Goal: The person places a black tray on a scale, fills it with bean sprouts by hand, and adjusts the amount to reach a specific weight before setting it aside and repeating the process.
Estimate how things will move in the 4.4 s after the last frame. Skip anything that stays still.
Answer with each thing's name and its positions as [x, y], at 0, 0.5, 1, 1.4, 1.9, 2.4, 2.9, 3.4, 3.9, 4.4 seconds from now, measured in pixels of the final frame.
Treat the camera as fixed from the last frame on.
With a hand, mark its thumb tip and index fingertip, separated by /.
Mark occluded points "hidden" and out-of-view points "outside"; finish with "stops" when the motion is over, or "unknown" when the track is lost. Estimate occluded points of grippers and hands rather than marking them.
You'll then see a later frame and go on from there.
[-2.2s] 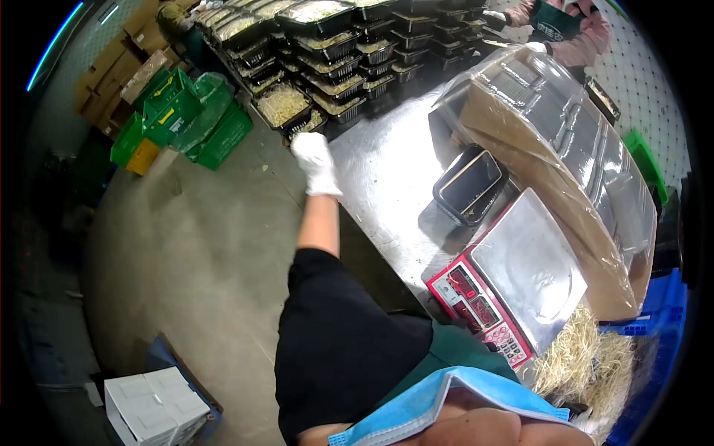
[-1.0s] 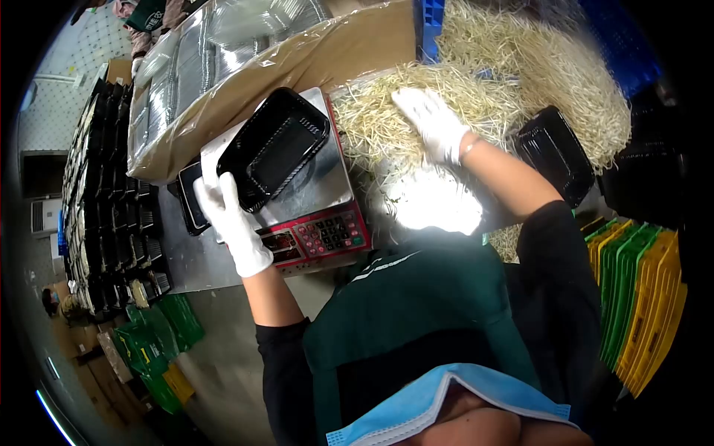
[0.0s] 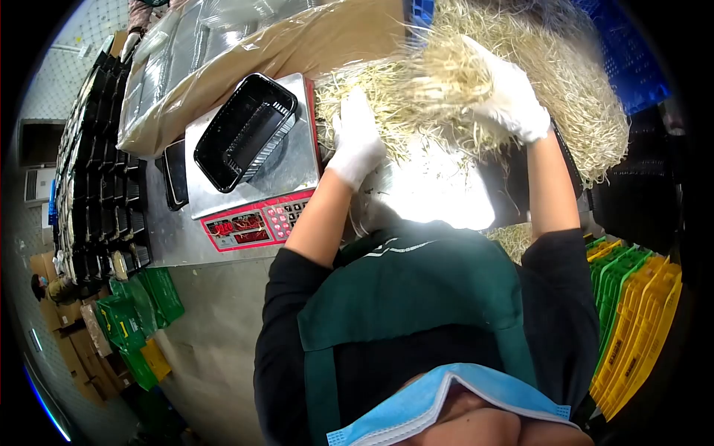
black plastic tray: [245, 132] [246, 130] [348, 136] [288, 144] [297, 146] [283, 153] [261, 134] [256, 142] stops
handful of bean sprouts: [448, 84] [404, 127] [323, 115] [319, 130] [316, 144] [297, 147] [272, 129] [256, 142] stops
handful of bean sprouts: hidden hidden hidden hidden hidden hidden hidden hidden [416, 146] [403, 119]
left hand: [373, 130]/[357, 90] [229, 162]/[199, 138] [316, 161]/[287, 111] [264, 160]/[229, 121] [296, 166]/[272, 125] [273, 175]/[247, 117] [255, 143]/[224, 105] [383, 187]/[381, 179] [403, 144]/[398, 110] [362, 122]/[341, 106]
right hand: [458, 93]/[463, 33] [430, 157]/[416, 104] [313, 121]/[282, 94] [268, 172]/[256, 139] [344, 116]/[344, 113] [284, 161]/[263, 135] [400, 152]/[403, 108] [385, 126]/[352, 94] [431, 146]/[421, 121] [442, 132]/[441, 97]

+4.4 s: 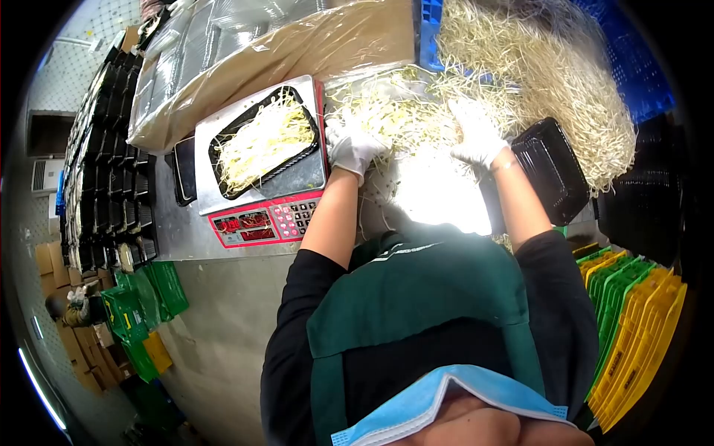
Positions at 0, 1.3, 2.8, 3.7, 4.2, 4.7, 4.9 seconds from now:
black plastic tray: [263, 143] [263, 143] [272, 156] [273, 155] [277, 156] [260, 158] [260, 156]
handful of bean sprouts: [411, 123] [429, 144] [278, 153] hidden hidden hidden hidden
left hand: [370, 125]/[349, 109] [396, 156]/[387, 121] [282, 171]/[269, 128] [286, 184]/[256, 118] [274, 169]/[256, 121] [274, 175]/[254, 132] [274, 182]/[245, 123]
right hand: [448, 137]/[448, 102] [465, 139]/[445, 117] [418, 149]/[420, 112] [314, 155]/[284, 116] [408, 144]/[410, 111] [274, 179]/[255, 124] [280, 173]/[264, 132]

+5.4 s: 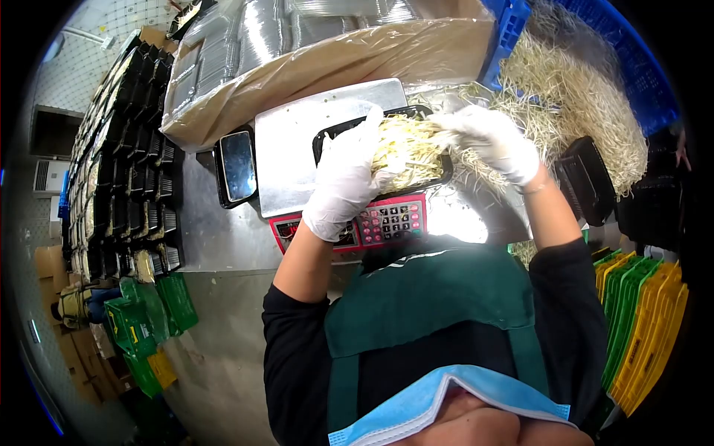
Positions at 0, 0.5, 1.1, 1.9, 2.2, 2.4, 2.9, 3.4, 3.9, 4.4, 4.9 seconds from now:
black plastic tray: [384, 153] [373, 159] [371, 152] [385, 156] [368, 163] [370, 162] [377, 153] [367, 161] [357, 153] stops
left hand: [396, 167]/[373, 111] [288, 137]/[268, 115] [401, 177]/[381, 124] [384, 181]/[358, 115] [282, 167]/[271, 134] [377, 172]/[361, 133] [396, 175]/[374, 115] [327, 193]/[293, 151] [384, 185]/[374, 127] [349, 195]/[281, 125] [242, 175]/[265, 152]
right hand: [460, 134]/[432, 118] [444, 181]/[439, 153] [385, 158]/[369, 129] [624, 151]/[621, 137] [573, 146]/[573, 123] [416, 178]/[398, 121] [581, 119]/[573, 103] [533, 125]/[531, 97] [358, 120]/[333, 81] outside [408, 198]/[375, 168]

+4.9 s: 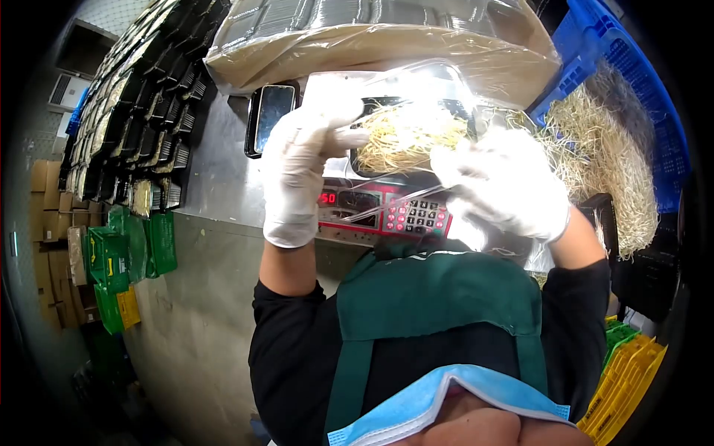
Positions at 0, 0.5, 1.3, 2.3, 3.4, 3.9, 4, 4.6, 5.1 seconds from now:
black plastic tray: [411, 137] [414, 137] [414, 140] [412, 139] [234, 173] [127, 187] [127, 187] hidden hidden
black plastic tray: hidden [599, 236] [599, 236] [599, 236] [599, 236] [583, 228] [591, 230] [603, 232] [447, 131]
clear plastic lid: [407, 139] [414, 134] [414, 137] [412, 137] [233, 172] [126, 186] [126, 186] hidden hidden
left hand: [313, 117]/[339, 103] [363, 98]/[355, 82] [367, 100]/[361, 81] [367, 163]/[382, 174] [220, 193]/[225, 180] [124, 208]/[137, 208] [130, 216]/[139, 212] [443, 190]/[445, 144] [401, 128]/[408, 117]
right hand: [463, 194]/[443, 156] [461, 97]/[460, 93] [456, 105]/[450, 105] [466, 154]/[466, 178] [549, 165]/[551, 151] [587, 198]/[603, 193] [603, 226]/[621, 229] [613, 242]/[619, 235] [518, 204]/[545, 155]

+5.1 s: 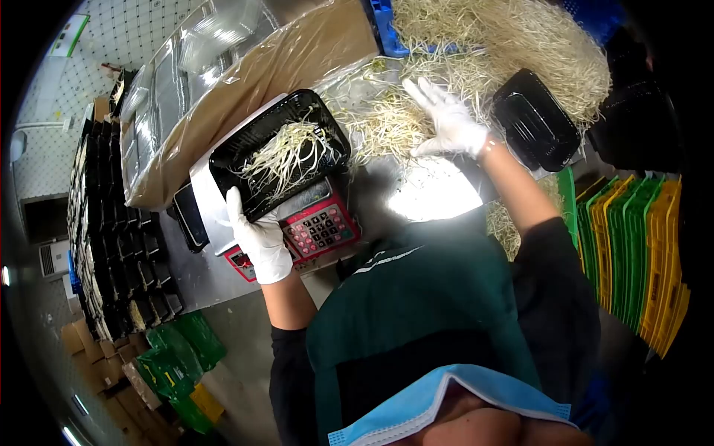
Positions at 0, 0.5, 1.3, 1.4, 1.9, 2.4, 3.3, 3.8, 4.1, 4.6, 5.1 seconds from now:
black plastic tray: [279, 154] [358, 137] [247, 167] stops
large clump of bean sprouts: [552, 56] [552, 56] [552, 56] [552, 56] [552, 56] [557, 61] [538, 77] [427, 93] stops
left hand: [229, 192]/[242, 170] [306, 148]/[305, 133] [174, 225]/[157, 233] [193, 209]/[162, 210] [474, 72]/[463, 52] [543, 26]/outside [529, 37]/[514, 41] [405, 38]/[395, 33] [397, 120]/[366, 96] [391, 171]/[363, 148] [429, 174]/[426, 157]
right hand: [413, 153]/[404, 86] [416, 99]/[392, 75] unknown

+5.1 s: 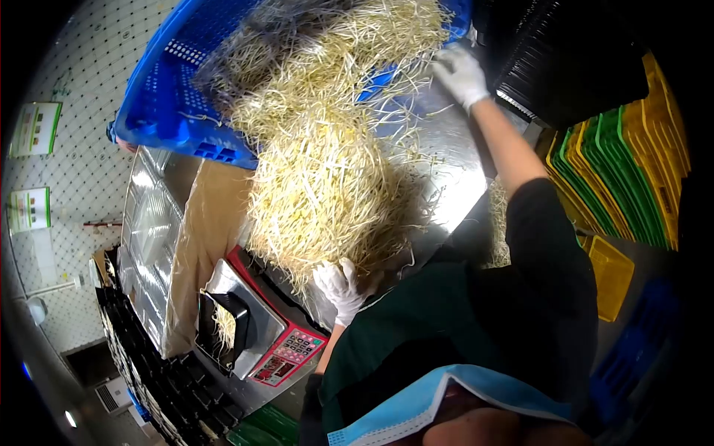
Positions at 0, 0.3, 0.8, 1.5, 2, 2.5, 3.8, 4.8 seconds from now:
tall stack of black trays: [563, 67] [563, 67] [563, 67] [563, 67] [561, 63] [530, 54] [460, 115] [460, 115]
left hand: [358, 266]/[344, 260] [343, 264]/[328, 246] [324, 288]/[307, 275] [332, 287]/[314, 272] [446, 241]/[456, 220] [424, 223]/[427, 200] [337, 239]/[274, 200] [295, 323]/[261, 307]
right hand: [432, 65]/[438, 48] [381, 152]/[380, 125] [451, 114]/[445, 86] [413, 143]/[393, 124] [589, 72]/[604, 51] [553, 18]/[577, 4] [353, 211]/[287, 167] [324, 191]/[277, 165]

